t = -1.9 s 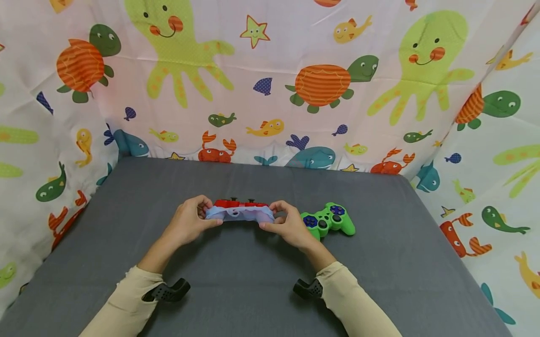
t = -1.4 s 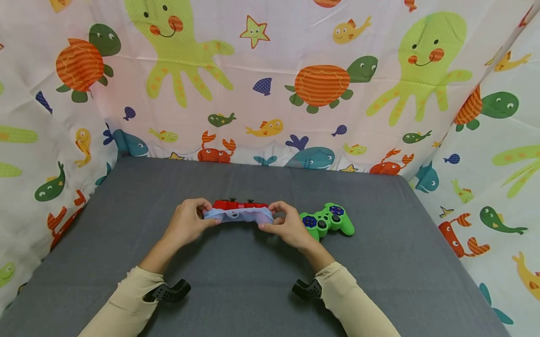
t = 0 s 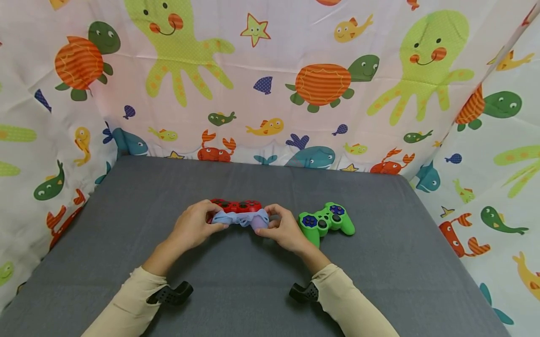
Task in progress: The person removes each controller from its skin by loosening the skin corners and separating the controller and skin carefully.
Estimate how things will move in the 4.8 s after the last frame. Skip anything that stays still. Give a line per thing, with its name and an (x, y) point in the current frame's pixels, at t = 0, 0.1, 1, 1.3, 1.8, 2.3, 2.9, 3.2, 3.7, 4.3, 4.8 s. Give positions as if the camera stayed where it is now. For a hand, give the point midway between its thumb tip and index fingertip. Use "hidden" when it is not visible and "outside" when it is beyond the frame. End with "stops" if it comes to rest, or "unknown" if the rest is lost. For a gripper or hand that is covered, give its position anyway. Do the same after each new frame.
left hand: (228, 219) (230, 220) (229, 218) (225, 212) (216, 201) (217, 203) stops

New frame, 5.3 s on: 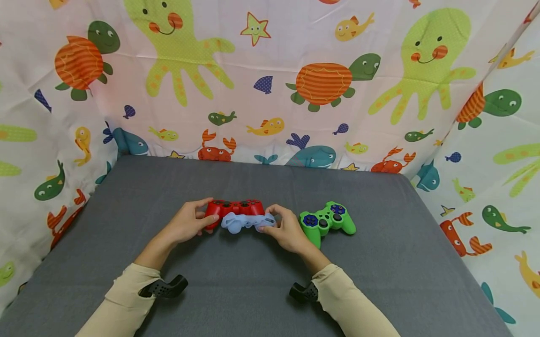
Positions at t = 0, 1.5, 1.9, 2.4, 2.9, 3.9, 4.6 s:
red game controller: (236, 208) (222, 200) (208, 193) (190, 187) (182, 190) (178, 192) (176, 195)
left hand: (220, 206) (206, 196) (191, 189) (173, 182) (166, 183) (161, 186) (163, 188)

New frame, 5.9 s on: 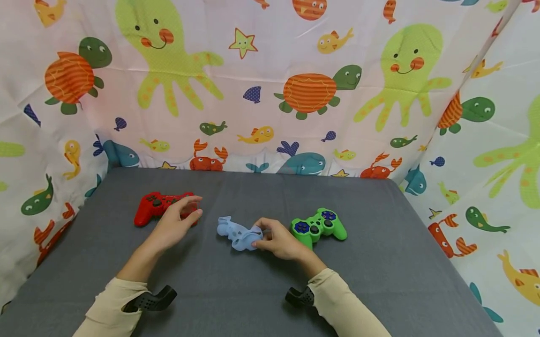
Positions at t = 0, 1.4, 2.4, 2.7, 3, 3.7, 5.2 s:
translucent light blue controller skin: (239, 234) (242, 228) (239, 213) (238, 211) (238, 212) (236, 218) (223, 222)
left hand: (205, 203) (227, 223) (220, 210) (219, 207) (219, 203) (216, 214) (205, 215)
right hand: (254, 238) (259, 217) (268, 215) (266, 206) (267, 202) (262, 210) (251, 219)

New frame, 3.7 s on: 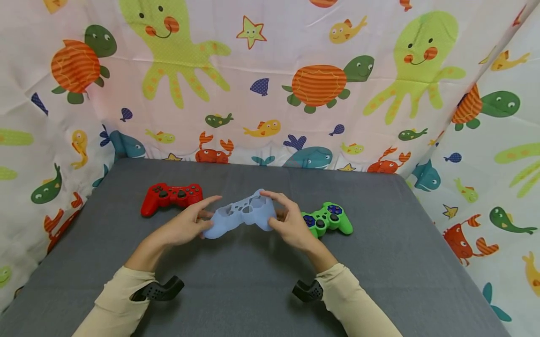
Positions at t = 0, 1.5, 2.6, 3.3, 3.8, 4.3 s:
translucent light blue controller skin: (241, 213) (228, 217) (186, 240) (157, 247) (136, 248) (123, 249)
left hand: (221, 208) (210, 210) (170, 229) (143, 235) (125, 235) (115, 237)
right hand: (267, 206) (256, 215) (218, 236) (191, 245) (171, 248) (157, 249)

